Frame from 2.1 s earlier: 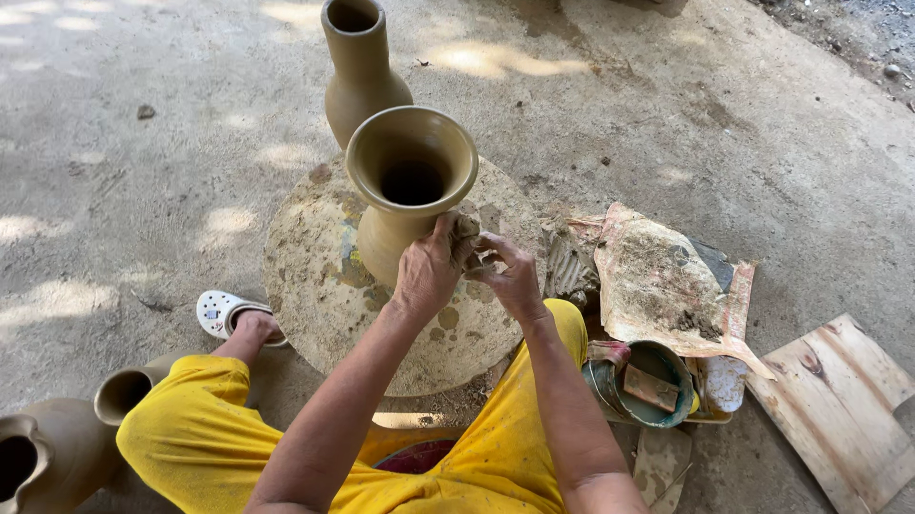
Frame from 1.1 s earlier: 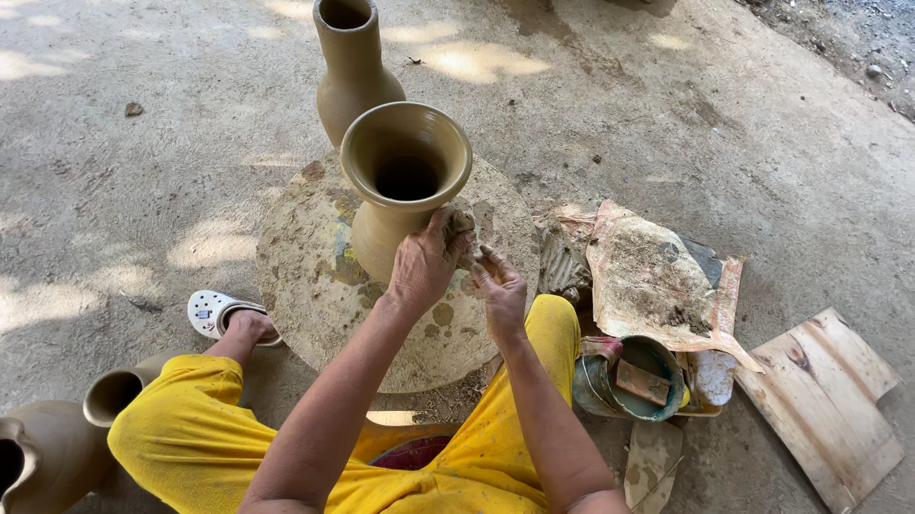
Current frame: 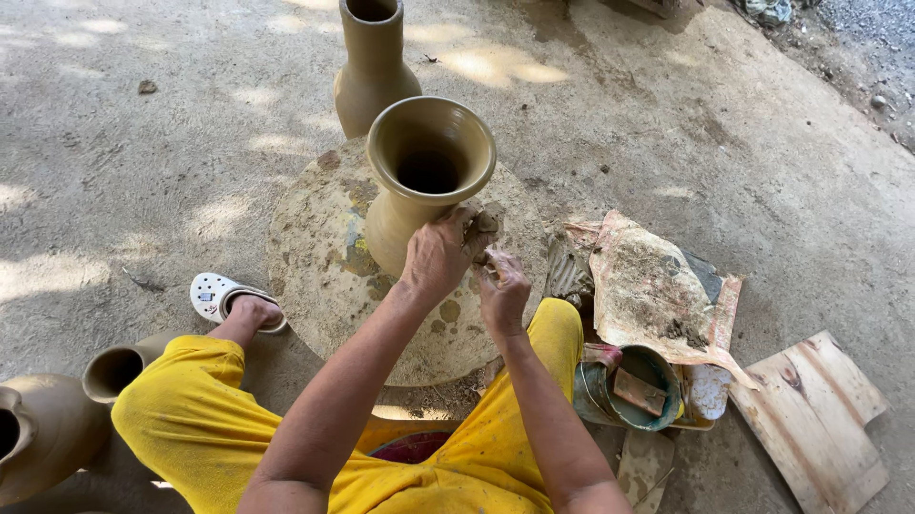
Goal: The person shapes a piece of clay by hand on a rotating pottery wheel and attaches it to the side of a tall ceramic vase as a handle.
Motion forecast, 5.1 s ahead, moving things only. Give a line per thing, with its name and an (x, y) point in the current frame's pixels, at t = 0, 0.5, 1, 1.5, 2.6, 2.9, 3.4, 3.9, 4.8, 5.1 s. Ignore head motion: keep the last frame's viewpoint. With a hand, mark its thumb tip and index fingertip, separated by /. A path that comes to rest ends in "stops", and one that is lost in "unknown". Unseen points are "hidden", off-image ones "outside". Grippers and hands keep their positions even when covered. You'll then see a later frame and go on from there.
right hand: (474, 266)/(488, 250) (453, 303)/(489, 263) (454, 288)/(492, 257) (463, 281)/(482, 237) (460, 265)/(510, 228) (461, 252)/(522, 206) (457, 255)/(515, 211) (477, 260)/(515, 201) (479, 283)/(475, 280) (473, 276)/(485, 246)

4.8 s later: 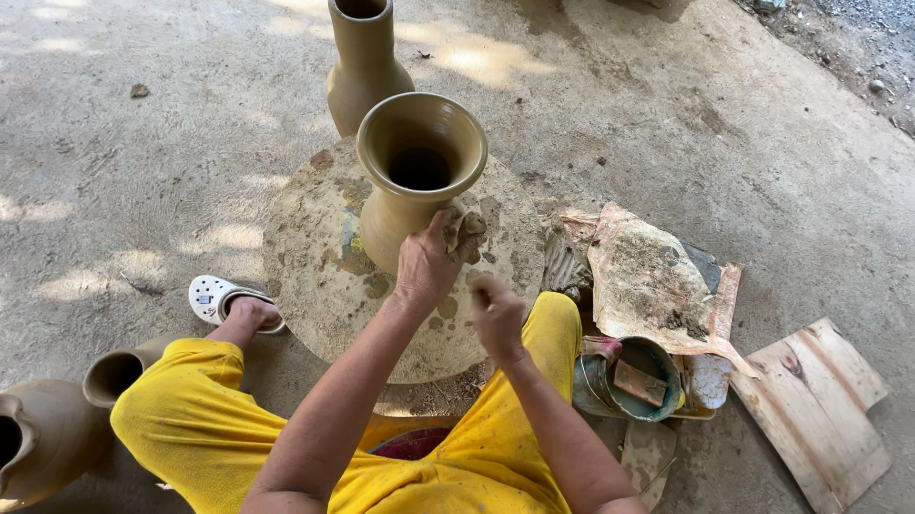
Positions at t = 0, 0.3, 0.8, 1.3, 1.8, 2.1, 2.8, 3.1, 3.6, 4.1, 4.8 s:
clay handle piece: (467, 233) (469, 234) (469, 235) (461, 240) (435, 255) (415, 259) (384, 255) (375, 253) (366, 249) (363, 248) (358, 247)
clay vase with flared rim: (416, 186) (416, 186) (416, 186) (411, 187) (406, 188) (398, 192) (403, 191) stops
round pottery wheel: (406, 257) (406, 257) (406, 257) (398, 256) (399, 256) (387, 262) (391, 264) (394, 267) stops
left hand: (472, 237)/(451, 205) (476, 233)/(453, 213) (456, 288)/(435, 268) (362, 328)/(350, 312) (386, 296)/(375, 290) (431, 298)/(382, 264) (404, 274)/(353, 242) (396, 270)/(331, 241) (384, 254)/(327, 222) (386, 255)/(323, 222) (379, 246)/(323, 208)
right hand: (474, 280)/(470, 278) (468, 274)/(479, 243) (470, 248)/(475, 231) (475, 240)/(466, 215) (451, 250)/(450, 227) (421, 266)/(421, 229) (391, 253)/(388, 225) (382, 250)/(384, 225) (375, 246)/(373, 217) (378, 240)/(367, 219) (372, 248)/(352, 222)

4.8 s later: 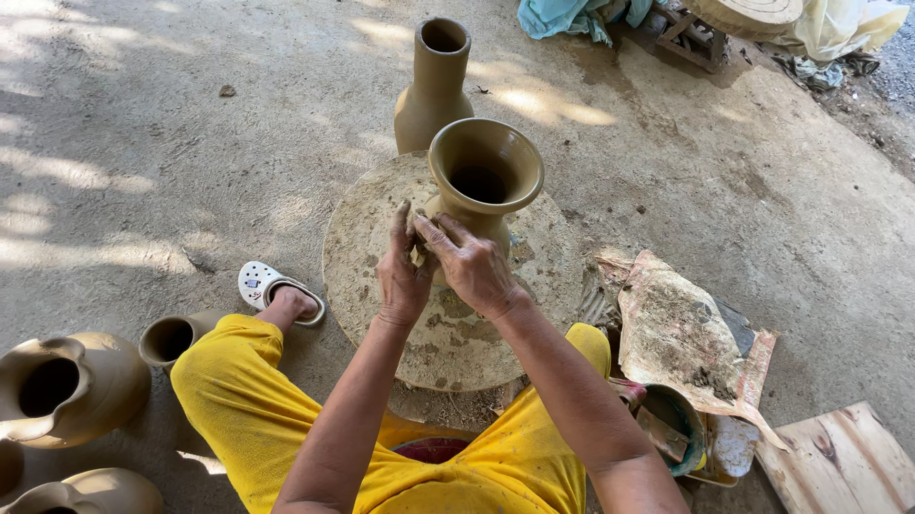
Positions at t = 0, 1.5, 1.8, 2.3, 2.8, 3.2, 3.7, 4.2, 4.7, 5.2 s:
left hand: (436, 246)/(395, 204) (426, 237)/(423, 217) (422, 238)/(421, 216) (422, 234)/(419, 214) (422, 246)/(420, 207) (419, 244)/(417, 211) (388, 234)/(373, 202) (412, 278)/(393, 229) (458, 284)/(411, 249) (468, 297)/(418, 254)
right hand: (432, 246)/(420, 220) (434, 278)/(449, 232) (438, 283)/(447, 238) (431, 300)/(446, 250) (427, 284)/(441, 223) (430, 297)/(441, 244) (440, 305)/(448, 277) (437, 248)/(413, 220) (431, 243)/(419, 222) (433, 243)/(422, 224)

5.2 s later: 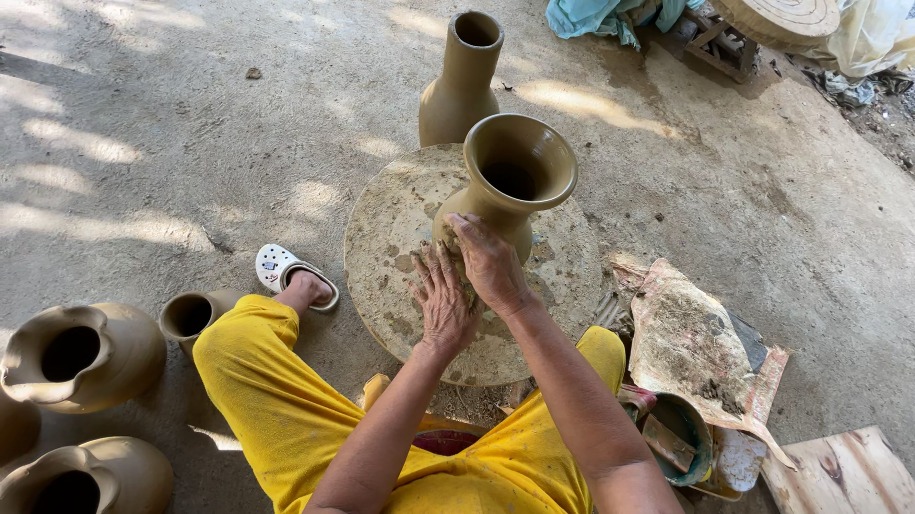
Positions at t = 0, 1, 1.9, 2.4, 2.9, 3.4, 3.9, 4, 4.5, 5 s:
left hand: (488, 293)/(440, 248) (466, 310)/(413, 258) (492, 301)/(442, 252) (502, 318)/(453, 262) (509, 299)/(454, 246) (477, 314)/(421, 266) (479, 307)/(430, 256) (460, 307)/(410, 264) (445, 269)/(418, 227) (447, 279)/(397, 224)

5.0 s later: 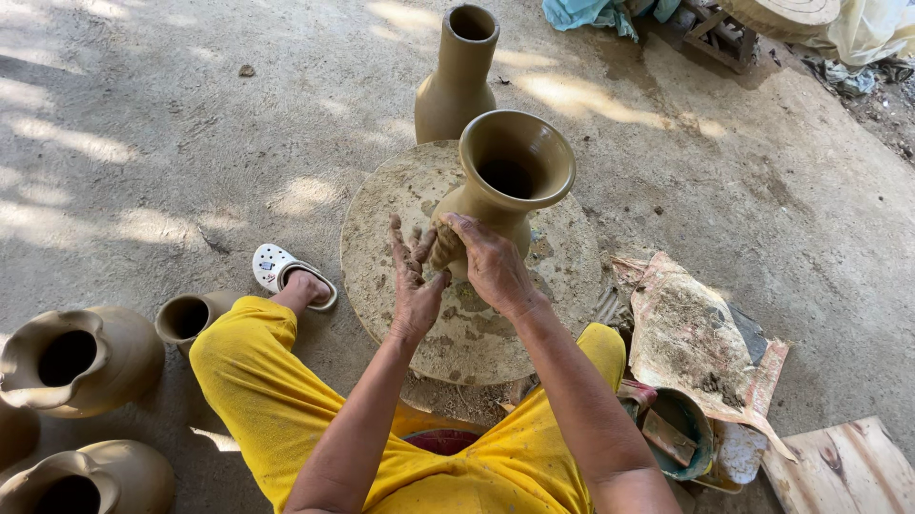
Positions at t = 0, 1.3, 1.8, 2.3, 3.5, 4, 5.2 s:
clay handle piece: (445, 246) (446, 241) (445, 244) (447, 242) (471, 254) (493, 260) (494, 260)
left hand: (443, 277)/(392, 223) (473, 299)/(429, 245) (462, 289)/(415, 236) (464, 303)/(422, 241) (431, 354)/(414, 319) (501, 275)/(501, 237) (504, 265)/(502, 234)
right hand: (465, 239)/(446, 215) (462, 239)/(447, 212) (462, 241)/(445, 216) (466, 239)/(450, 213) (511, 303)/(505, 292) (515, 300)/(515, 257) (508, 299)/(521, 258)

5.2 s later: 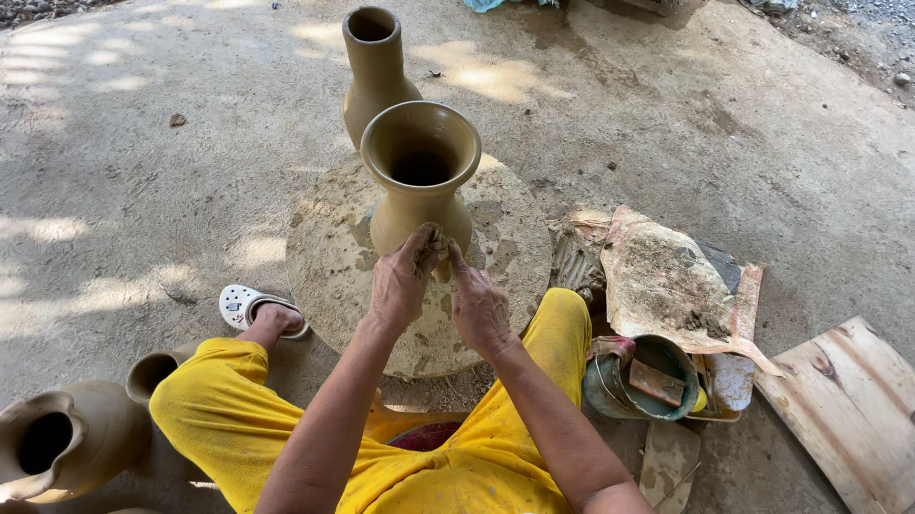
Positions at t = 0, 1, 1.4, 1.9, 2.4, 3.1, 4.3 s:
clay handle piece: (436, 253) (438, 253) (435, 253) (434, 251) (439, 256) (443, 253) (483, 231)
left hand: (439, 256)/(431, 226) (440, 251)/(433, 225) (442, 252)/(431, 228) (437, 251)/(429, 223) (439, 258)/(415, 230) (390, 312)/(386, 312) (476, 238)/(479, 215)
right hand: (460, 288)/(459, 245) (459, 294)/(458, 251) (466, 311)/(458, 275) (451, 293)/(452, 246) (460, 324)/(470, 321) (441, 304)/(455, 268) (489, 270)/(506, 226)

